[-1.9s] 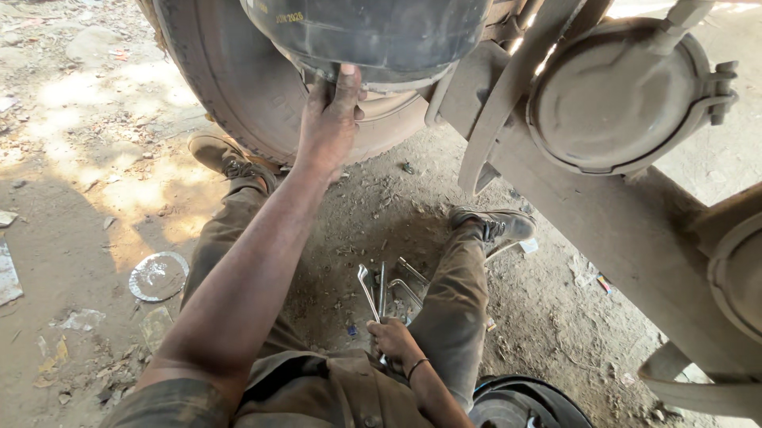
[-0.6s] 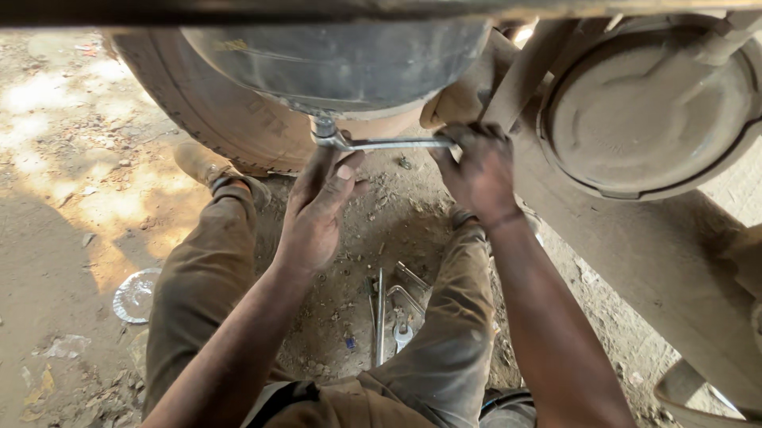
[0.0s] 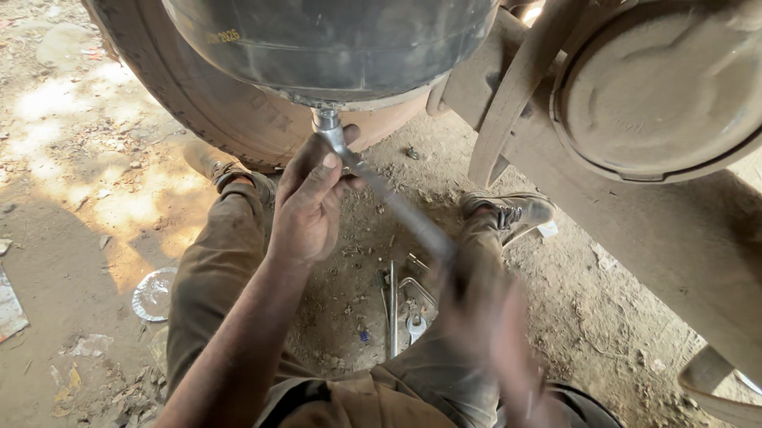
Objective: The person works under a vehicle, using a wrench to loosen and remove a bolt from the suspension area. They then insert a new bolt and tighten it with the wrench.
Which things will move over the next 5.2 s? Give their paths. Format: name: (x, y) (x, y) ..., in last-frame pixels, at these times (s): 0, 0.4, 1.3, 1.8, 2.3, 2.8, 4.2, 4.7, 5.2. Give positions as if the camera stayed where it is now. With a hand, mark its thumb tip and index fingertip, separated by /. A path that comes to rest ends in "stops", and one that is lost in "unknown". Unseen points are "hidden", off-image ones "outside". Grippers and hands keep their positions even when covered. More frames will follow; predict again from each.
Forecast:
long silver ring wrench: (393, 202) (276, 239) (453, 290) (405, 330) (438, 268) (407, 190) (419, 119) (449, 177) (278, 224)
chrome socket: (326, 119) (329, 118) (332, 129) (310, 119) (325, 119) (325, 119) (332, 116) (346, 116) (321, 114)
left hand: (329, 159)/(346, 127) (223, 175)/(272, 161) (295, 151)/(323, 144) (290, 127)/(326, 142) (360, 216)/(369, 222) (347, 186)/(345, 164) (337, 133)/(332, 124) (328, 135)/(334, 124) (303, 114)/(325, 116)
right hand: (442, 257)/(449, 254) (203, 365)/(205, 381) (466, 216)/(472, 215) (428, 287)/(440, 289) (465, 242)/(467, 251) (464, 159)/(468, 174) (483, 98)/(489, 107) (522, 216)/(523, 210) (222, 367)/(220, 380)

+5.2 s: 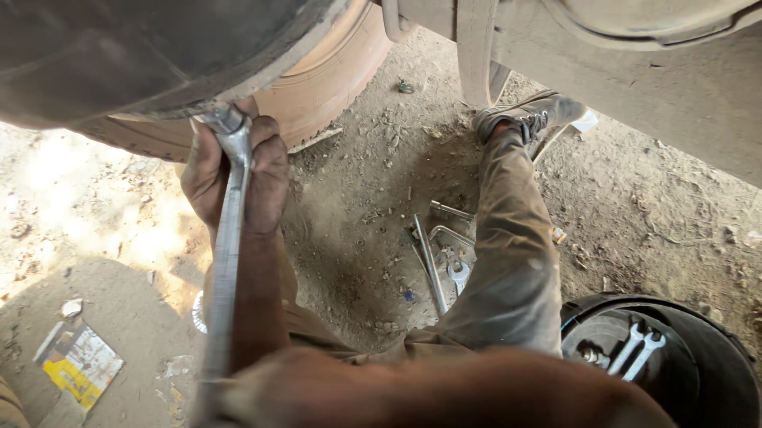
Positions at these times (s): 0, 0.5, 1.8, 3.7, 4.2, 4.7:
long silver ring wrench: (226, 256) (194, 152) (410, 298) (421, 292) (424, 271) (424, 271)
chrome socket: (221, 118) (238, 133) hidden hidden hidden hidden
left hand: (197, 128)/(219, 121) (297, 190)/(309, 186) (221, 186)/(250, 194) (226, 194)/(250, 194) unknown
right hand: (229, 413)/(238, 420) (202, 167)/(174, 143) (418, 312)/(421, 310) (426, 306)/(428, 303) (447, 272)/(442, 266) (491, 296)/(493, 295)

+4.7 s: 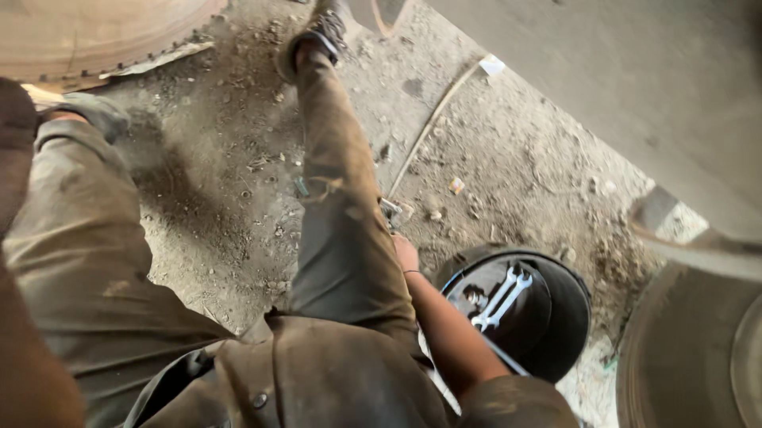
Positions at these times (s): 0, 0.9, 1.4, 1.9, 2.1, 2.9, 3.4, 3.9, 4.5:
right hand: (392, 237)/(395, 234) (398, 231)/(402, 234) (350, 174)/(351, 181) unknown

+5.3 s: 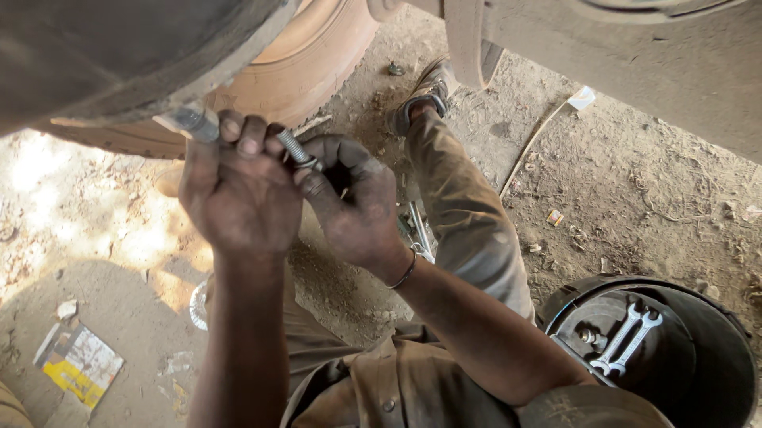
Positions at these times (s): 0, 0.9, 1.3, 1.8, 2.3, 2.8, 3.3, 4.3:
chrome socket: (192, 122) (188, 120) (187, 123) (184, 124) (180, 113) (174, 122) stops
short silver bolt with washer: (296, 150) (303, 152) (306, 153) (305, 154) (313, 150) (314, 157) (319, 156) (318, 167)
left hand: (189, 132)/(220, 136) (188, 129)/(224, 136) (184, 132)/(223, 138) (187, 131)/(225, 145) (178, 118)/(218, 142) (179, 113)/(213, 151) (182, 119)/(218, 161) (184, 123)/(223, 153)
right hand: (305, 175)/(303, 161) (311, 173)/(306, 162) (313, 174)/(310, 160) (314, 174)/(311, 164) (317, 172)/(316, 163) (319, 175)/(317, 166) (321, 175)/(320, 167) (323, 183)/(323, 177)

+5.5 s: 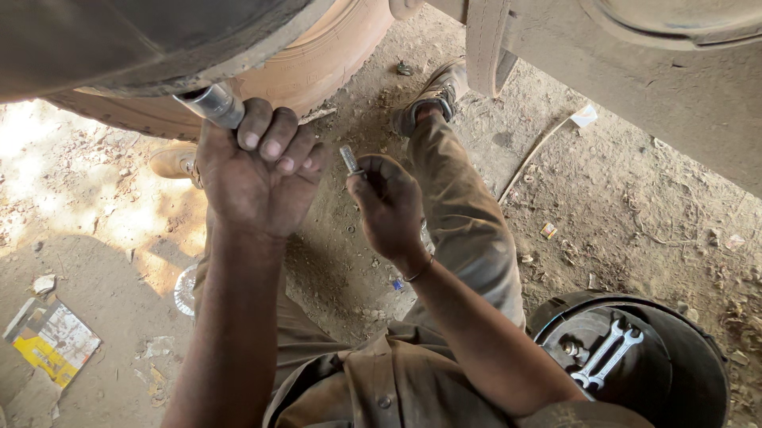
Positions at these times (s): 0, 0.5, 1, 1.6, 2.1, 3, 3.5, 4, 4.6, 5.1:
chrome socket: (213, 103) (209, 103) (214, 103) (213, 107) (236, 123) (339, 299) hidden hidden (319, 271) hidden
short silver bolt with washer: (350, 162) (345, 169) (343, 173) (345, 170) (341, 173) hidden hidden hidden (369, 196) hidden
long dark bolt: hidden hidden hidden hidden (212, 103) (359, 302) hidden hidden (340, 261) (363, 310)
left hand: (214, 93)/(250, 147) (212, 104)/(252, 131) (210, 97)/(248, 145) (220, 108)/(253, 130) (213, 109)/(254, 122) (338, 282)/(345, 287) (357, 285)/(362, 285) (358, 294)/(362, 290) (311, 263)/(319, 265) (351, 292)/(347, 289)
right hand: (354, 177)/(354, 173) (349, 185)/(350, 178) (346, 189)/(347, 180) (349, 188)/(349, 180) (348, 189)/(348, 181) (209, 113)/(225, 144) (207, 96)/(200, 114) (207, 96)/(200, 110) (384, 198)/(377, 197) (383, 257)/(385, 256)

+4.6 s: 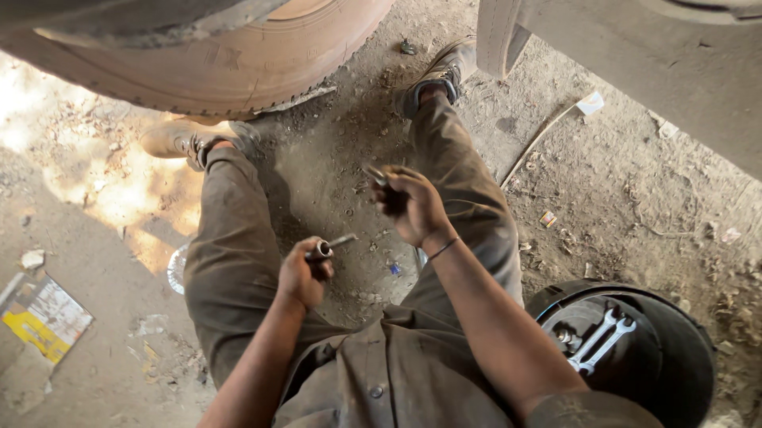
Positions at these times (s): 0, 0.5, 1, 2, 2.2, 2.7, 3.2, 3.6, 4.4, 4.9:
chrome socket: (319, 251) hidden hidden (337, 251) (327, 251) (333, 245) hidden hidden hidden hidden
short silver bolt with washer: (375, 176) hidden hidden (373, 221) (378, 219) (376, 217) (369, 241) (361, 267) (204, 72) hidden
long dark bolt: (341, 241) (362, 291) (364, 303) (357, 236) (361, 241) (364, 240) (352, 258) (346, 260) hidden hidden
left hand: (312, 242)/(319, 245) (351, 272)/(346, 270) (360, 287)/(355, 283) (333, 244)/(337, 244) (343, 247)/(343, 251) (350, 244)/(341, 241) (367, 266)/(372, 253) (335, 268)/(337, 256) (323, 259)/(318, 253) (153, 117)/(119, 26)
right hand: (390, 178)/(383, 177) (384, 239)/(386, 238) (388, 249)/(390, 249) (386, 223)/(376, 219) (386, 220)/(376, 216) (386, 221)/(378, 215) (370, 257)/(359, 240) (368, 255)/(361, 252) (238, 75)/(232, 92) (228, 61)/(206, 62)

